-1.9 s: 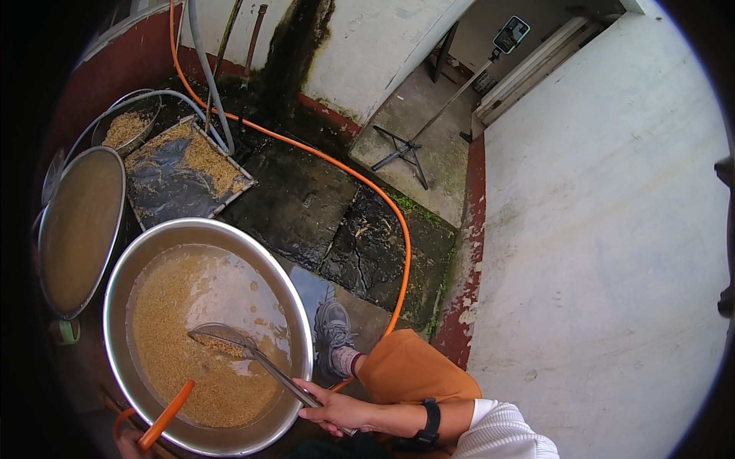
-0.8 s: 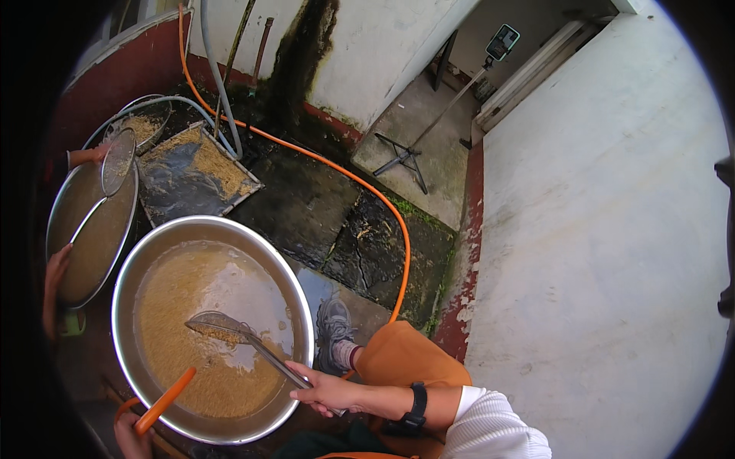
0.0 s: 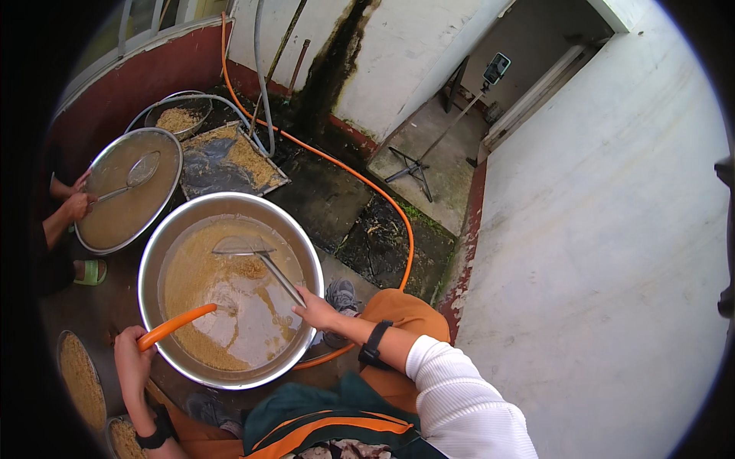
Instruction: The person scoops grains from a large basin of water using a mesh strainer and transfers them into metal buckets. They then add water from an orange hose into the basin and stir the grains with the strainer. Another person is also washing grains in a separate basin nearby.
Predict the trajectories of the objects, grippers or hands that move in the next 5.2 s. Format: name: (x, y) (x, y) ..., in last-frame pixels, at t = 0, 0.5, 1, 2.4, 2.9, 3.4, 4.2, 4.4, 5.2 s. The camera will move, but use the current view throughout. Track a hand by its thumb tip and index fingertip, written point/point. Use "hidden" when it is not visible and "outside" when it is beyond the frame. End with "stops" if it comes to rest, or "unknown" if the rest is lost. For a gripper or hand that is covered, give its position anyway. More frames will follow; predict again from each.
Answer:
metal mesh strainer: (253, 249) (219, 235) (233, 267) (210, 307) (237, 228) (223, 277) (232, 281) (237, 269) (247, 290)
orange hose: (176, 322) (160, 327) (152, 319) (143, 320) stops
left hand: (150, 351)/(143, 341) (147, 346)/(144, 334) (146, 341)/(142, 332) (132, 341)/(129, 329) stops
right hand: (291, 308)/(293, 287) (253, 271)/(245, 247) (304, 298)/(281, 274) (286, 299)/(256, 296) (297, 264)/(286, 239) (276, 321)/(264, 293) (277, 336)/(274, 306) (290, 318)/(286, 289) (324, 341)/(306, 309)

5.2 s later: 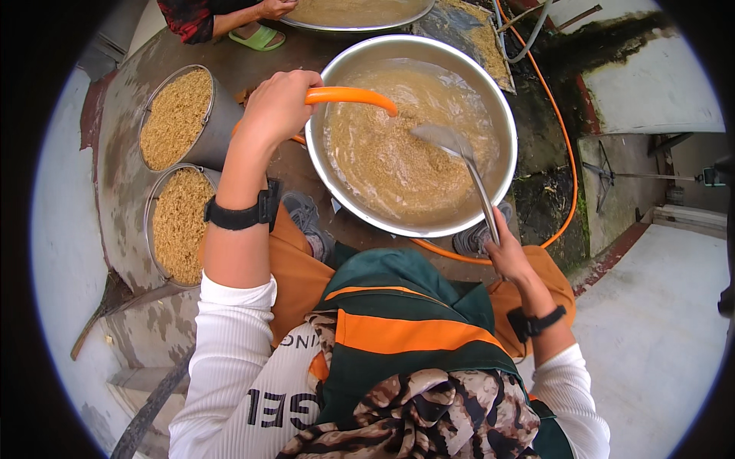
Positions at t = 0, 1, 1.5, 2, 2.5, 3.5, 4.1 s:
metal mesh strainer: (457, 148) (427, 102) (434, 159) (408, 157) (412, 111) (466, 105) (471, 138)
left hand: (311, 103)/(319, 90) (310, 109)/(310, 96) (311, 107)/(310, 93) (307, 104)/(310, 93) (295, 106)/(303, 95) (297, 106)/(310, 88) (301, 107)/(306, 92)
right hand: (486, 243)/(494, 206) (447, 166)/(449, 137) (502, 227)/(486, 191) (453, 233)/(452, 199) (440, 180)/(444, 149) (470, 178)/(482, 152) (457, 218)/(476, 193)

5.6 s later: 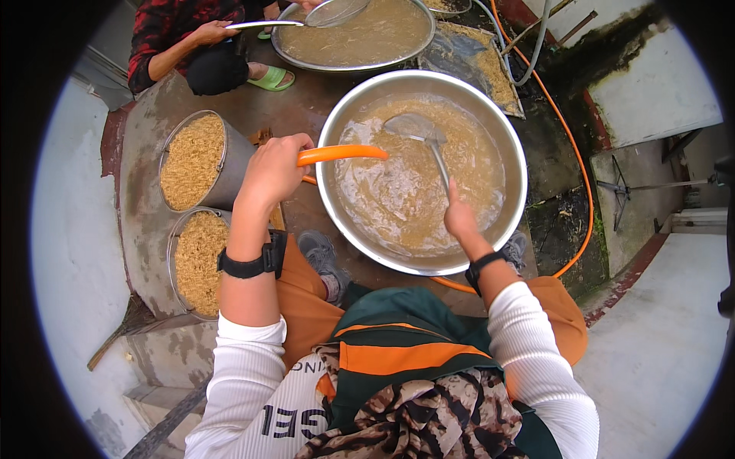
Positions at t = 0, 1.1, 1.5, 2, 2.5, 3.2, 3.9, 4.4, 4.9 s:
metal mesh strainer: (425, 134) (473, 141) (438, 179) (462, 131) (462, 127) (436, 129) (437, 245) (480, 172) (413, 123)
right hand: (454, 209)/(454, 180) (471, 221)/(485, 200) (452, 235)/(447, 239) (479, 223)/(491, 205) (472, 226)/(458, 222) (466, 223)/(476, 212) (478, 303)/(464, 311) (481, 202)/(484, 206) (426, 184)/(428, 184)

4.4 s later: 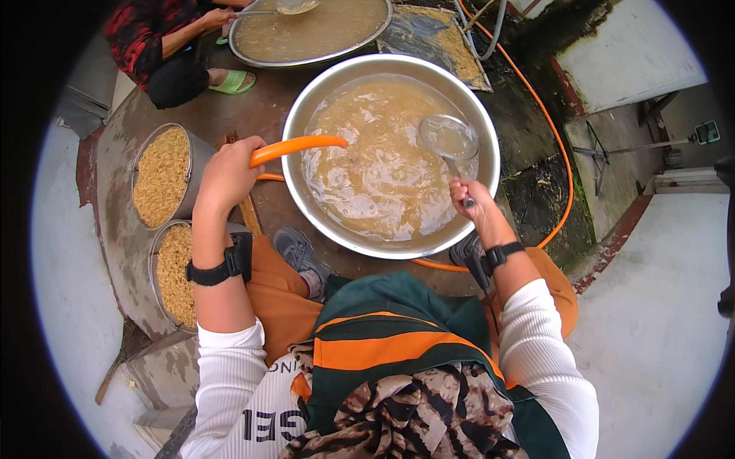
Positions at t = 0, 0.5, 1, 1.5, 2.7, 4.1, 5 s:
metal mesh strainer: (449, 148) (375, 108) (388, 139) (430, 129) (476, 146) (438, 160) (354, 119)
orange hose: (295, 145) (290, 145) (290, 140) (287, 140) (271, 130) (237, 122) (235, 142)
left hand: (259, 166)/(263, 150) (254, 163)/(261, 152) (256, 165)/(260, 148) (255, 165)/(257, 147) (243, 155)/(241, 148) (218, 136)/(213, 146) (218, 156)/(219, 147)
right hand: (453, 178)/(457, 182) (394, 166)/(397, 166) (439, 220)/(437, 212) (430, 196)/(435, 194) (493, 221)/(494, 213) (452, 225)/(452, 224) (386, 181)/(389, 178)

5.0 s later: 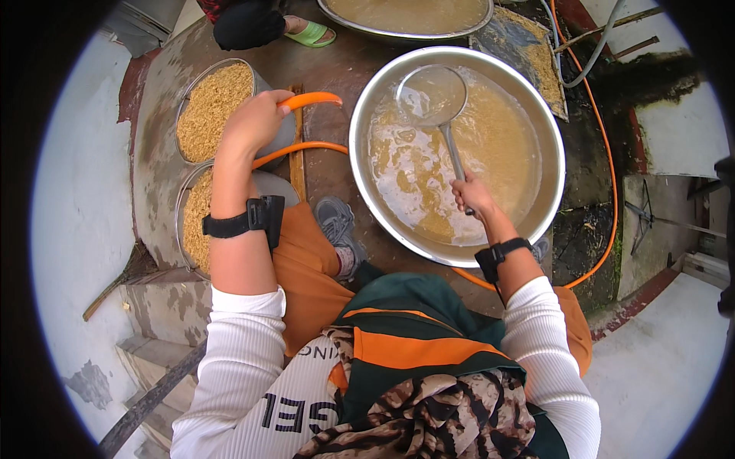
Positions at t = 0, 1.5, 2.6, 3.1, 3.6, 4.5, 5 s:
metal mesh strainer: (436, 109) (552, 118) (560, 43) (580, 47) (581, 113) (605, 132) (624, 148)
orange hose: (310, 98) (319, 104) (373, 97) (374, 96) (352, 108) (428, 202) (436, 216)
left hand: (287, 107)/(289, 98) (303, 113)/(306, 103) (325, 114)/(333, 100) (333, 114)/(337, 102) (335, 117)/(339, 106) (414, 208)/(414, 193) (418, 221)/(424, 206)
right hand: (451, 182)/(455, 180) (540, 202)/(541, 204) (564, 103)/(571, 92) (558, 105)/(564, 102) (571, 200)/(568, 193) (585, 208)/(581, 203) (598, 209)/(595, 218)

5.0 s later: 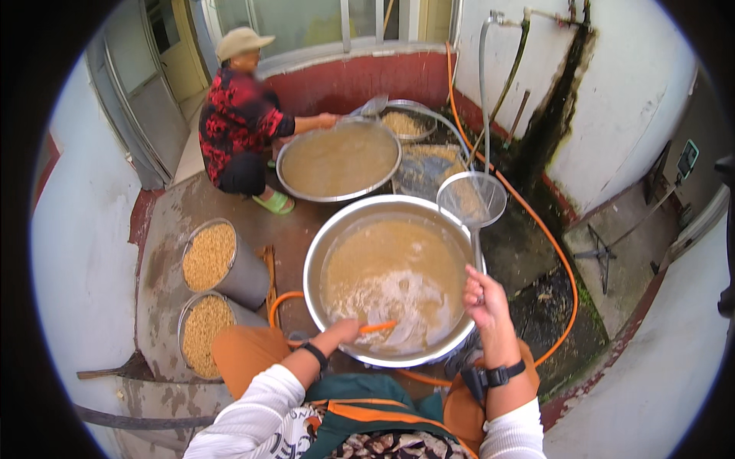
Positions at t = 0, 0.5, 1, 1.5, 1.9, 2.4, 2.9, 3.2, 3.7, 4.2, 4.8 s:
metal mesh strainer: (472, 211) (473, 218) (468, 218) (466, 220) (464, 218) (464, 218) (476, 219) (499, 227) (488, 226) (482, 225) (478, 225)
orange hose: (373, 328) (400, 326) (409, 350) (406, 343) (421, 321) (409, 336) (379, 340) stops
left hand: (363, 337)/(367, 325) (376, 340)/(392, 326) (385, 357)/(401, 349) (383, 355)/(398, 343) (392, 350)/(408, 338) (393, 361)/(403, 350) (366, 287)/(366, 285) (334, 263)/(335, 262) (324, 256)/(328, 255) stops
right hand: (473, 267)/(475, 275) (485, 266)/(480, 266) (490, 270)/(478, 266) (487, 270)/(477, 266) (488, 272)/(475, 268) (485, 271)/(475, 267) (493, 268)/(485, 266) (503, 266)/(498, 265) (497, 266)/(489, 265) (491, 265)/(485, 266) (489, 267)/(483, 267)

